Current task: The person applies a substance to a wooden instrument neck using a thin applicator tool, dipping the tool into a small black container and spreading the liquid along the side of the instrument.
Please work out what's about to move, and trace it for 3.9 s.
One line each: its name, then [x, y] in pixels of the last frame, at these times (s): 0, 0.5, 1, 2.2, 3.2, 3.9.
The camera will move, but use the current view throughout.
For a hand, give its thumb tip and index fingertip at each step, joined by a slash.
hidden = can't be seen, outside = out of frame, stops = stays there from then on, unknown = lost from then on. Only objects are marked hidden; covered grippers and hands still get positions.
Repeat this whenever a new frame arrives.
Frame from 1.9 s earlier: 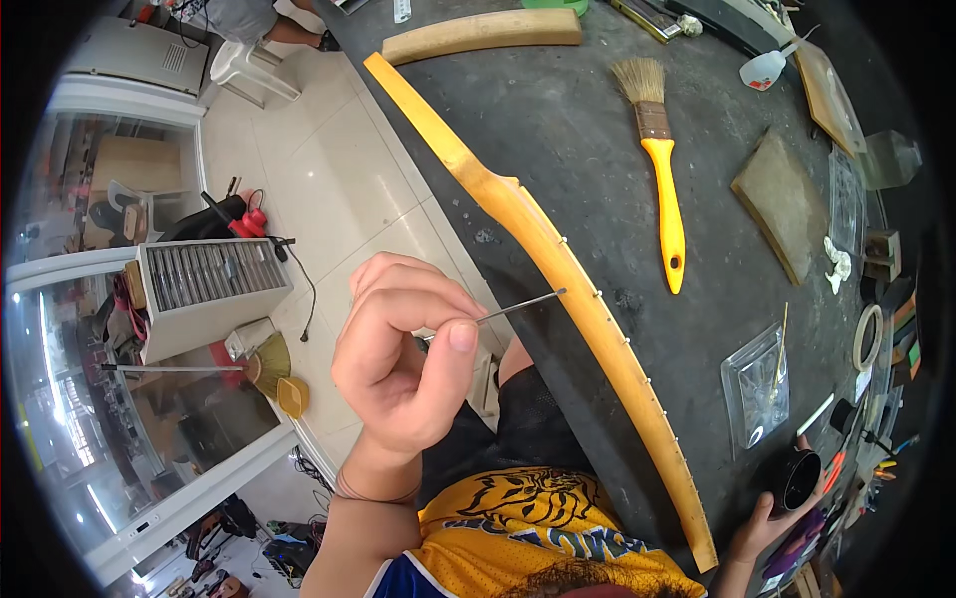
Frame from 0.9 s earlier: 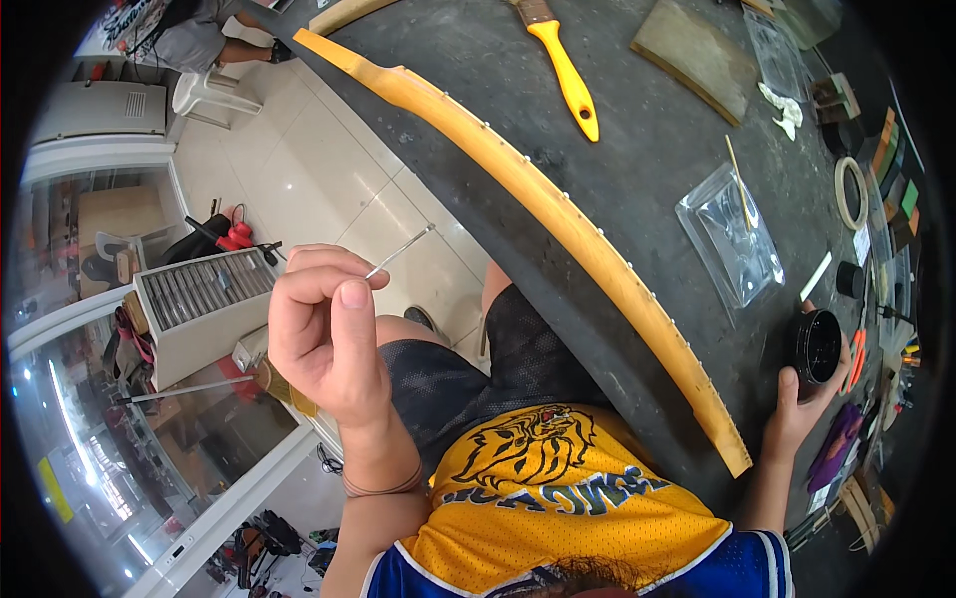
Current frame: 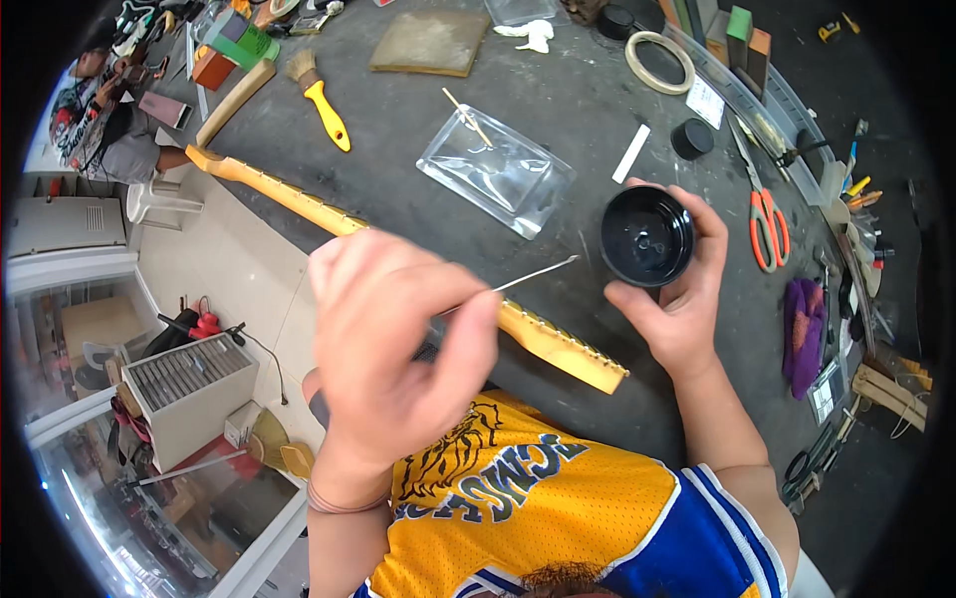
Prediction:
thin metal applicator tool: [520, 280] [592, 276] [585, 276] [522, 274] [429, 351] [505, 361]
small round black container: [647, 236] [634, 263] [633, 262] [631, 254] [632, 222] [626, 213]
left hand: [469, 287]/[463, 297] [553, 278]/[555, 290] [547, 281]/[541, 294] [492, 286]/[475, 299] [394, 359]/[383, 370] [472, 366]/[453, 374]
right hand: [604, 282]/[675, 180] [594, 309]/[667, 204] [592, 313]/[665, 203] [595, 312]/[663, 190] [595, 269]/[654, 181] [595, 261]/[650, 174]

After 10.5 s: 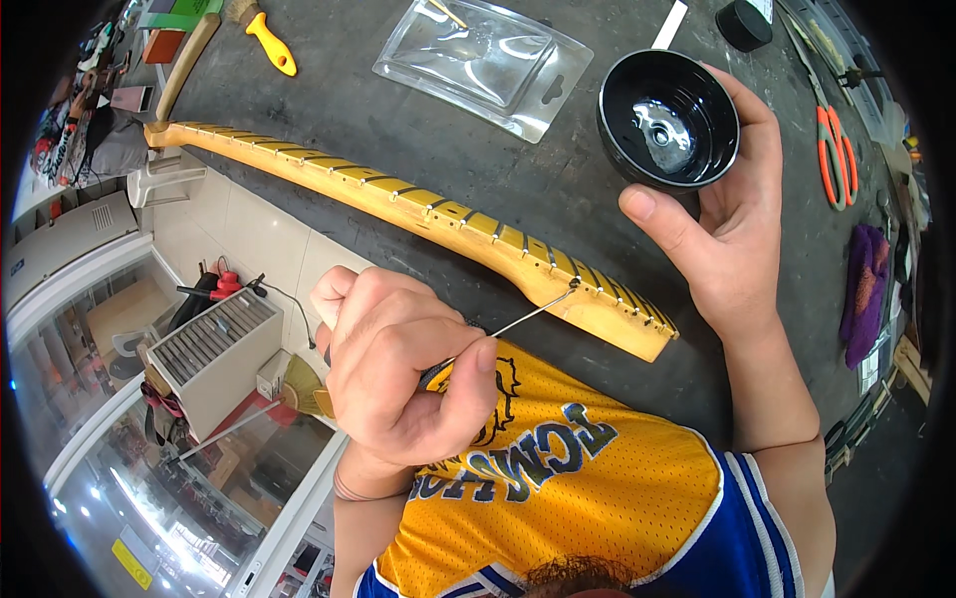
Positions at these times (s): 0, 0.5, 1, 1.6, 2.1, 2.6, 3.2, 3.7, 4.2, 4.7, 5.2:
thin metal applicator tool: [524, 317] [521, 310] [522, 314] [582, 203] [615, 190] [576, 211] [521, 305] stops
small round black container: hidden [668, 124] [670, 137] [671, 154] [667, 162] [661, 160] [656, 141] stops
left hand: [486, 330]/[474, 336] [476, 323]/[463, 333] [487, 334]/[458, 336] [512, 224]/[493, 237] [553, 198]/[543, 223] [516, 222]/[491, 239] [474, 319]/[451, 326] [481, 321]/[464, 328] [481, 324]/[468, 334] [474, 318]/[461, 331] [476, 321]/[460, 334]

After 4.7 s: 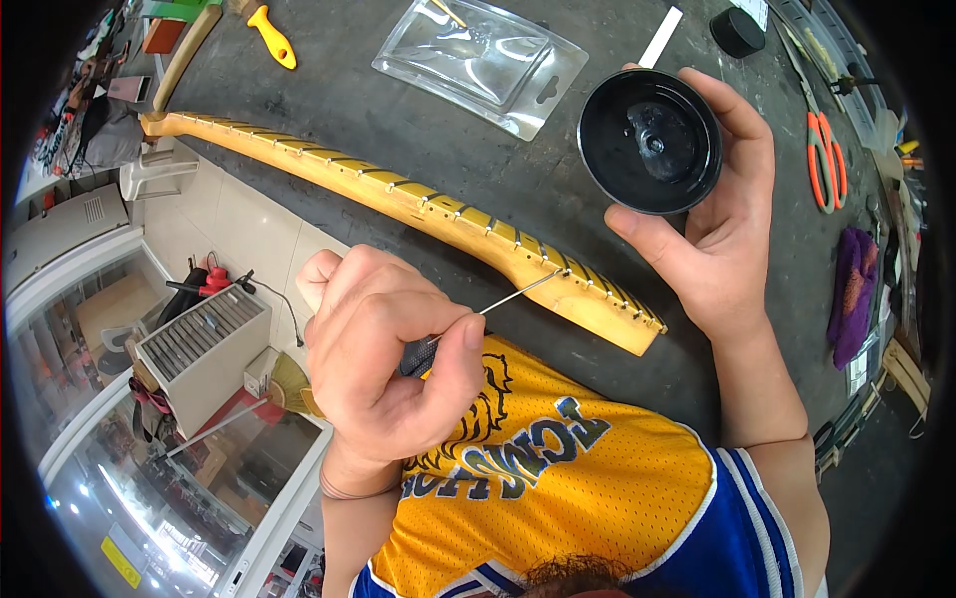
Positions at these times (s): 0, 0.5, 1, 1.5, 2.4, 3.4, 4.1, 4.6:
thin metal applicator tool: [512, 296] [514, 298] [518, 299] [521, 301] [479, 281] [590, 195] [596, 211] [584, 207]
small round black container: [651, 141] [650, 141] [651, 142] [650, 143] [654, 148] [646, 166] stops
left hand: [466, 310]/[453, 321] [468, 313]/[452, 325] [470, 312]/[459, 325] [471, 315]/[460, 327] [437, 303]/[412, 309] [531, 207]/[518, 221] [537, 223]/[525, 234] [525, 220]/[504, 234]

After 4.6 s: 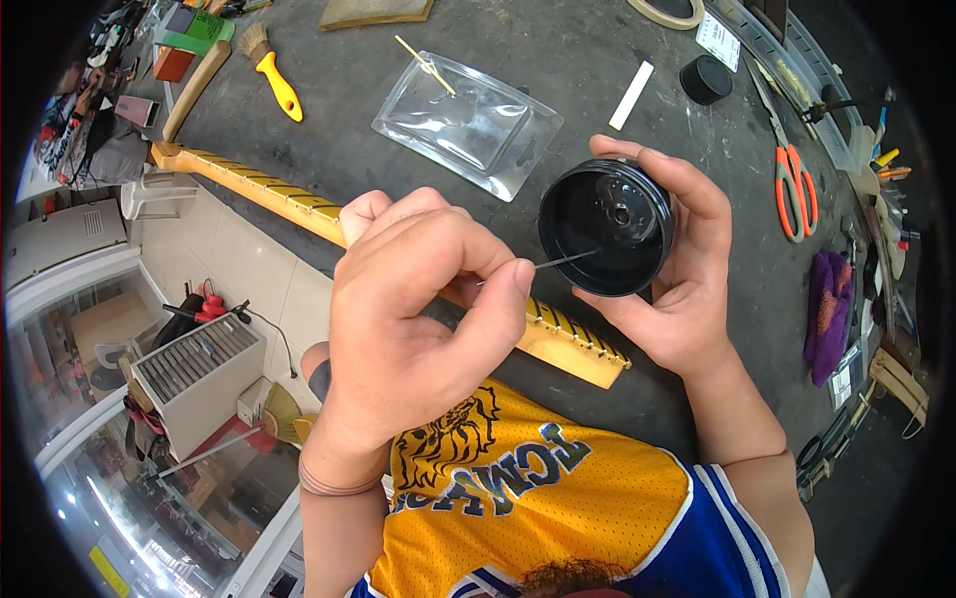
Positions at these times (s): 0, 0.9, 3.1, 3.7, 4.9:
thin metal applicator tool: [553, 263] [493, 342] stops
small round black container: [606, 226] [610, 199] stops
left hand: [504, 275]/[485, 287] [454, 358]/[437, 363] stops
right hand: [573, 285]/[641, 148] [580, 260]/[643, 125] stops

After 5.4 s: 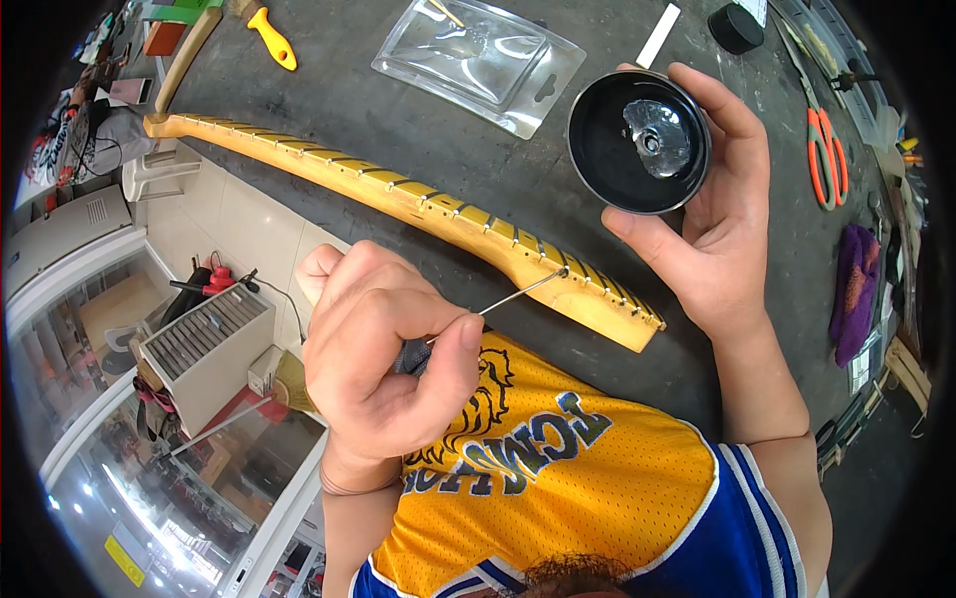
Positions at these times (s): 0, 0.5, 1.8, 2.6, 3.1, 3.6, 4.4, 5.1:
thin metal applicator tool: [511, 298] [509, 299] [486, 306] [482, 336] [522, 350] [506, 349] [492, 353] [492, 353]
small round black container: [639, 141] [642, 145] [642, 119] [661, 114] [672, 106] [670, 109] [670, 122] [667, 136]
left hand: [473, 317]/[442, 324] [459, 314]/[443, 328] [450, 326]/[428, 332] [449, 352]/[427, 357] [486, 352]/[475, 342] [476, 353]/[463, 345] [467, 359]/[456, 353] [462, 354]/[450, 356]
right hand: [605, 213]/[674, 65] [607, 215]/[677, 64] [613, 194]/[677, 59] [627, 170]/[683, 58] [655, 164]/[692, 64] [652, 166]/[694, 68] [636, 188]/[692, 72] [627, 204]/[691, 73]

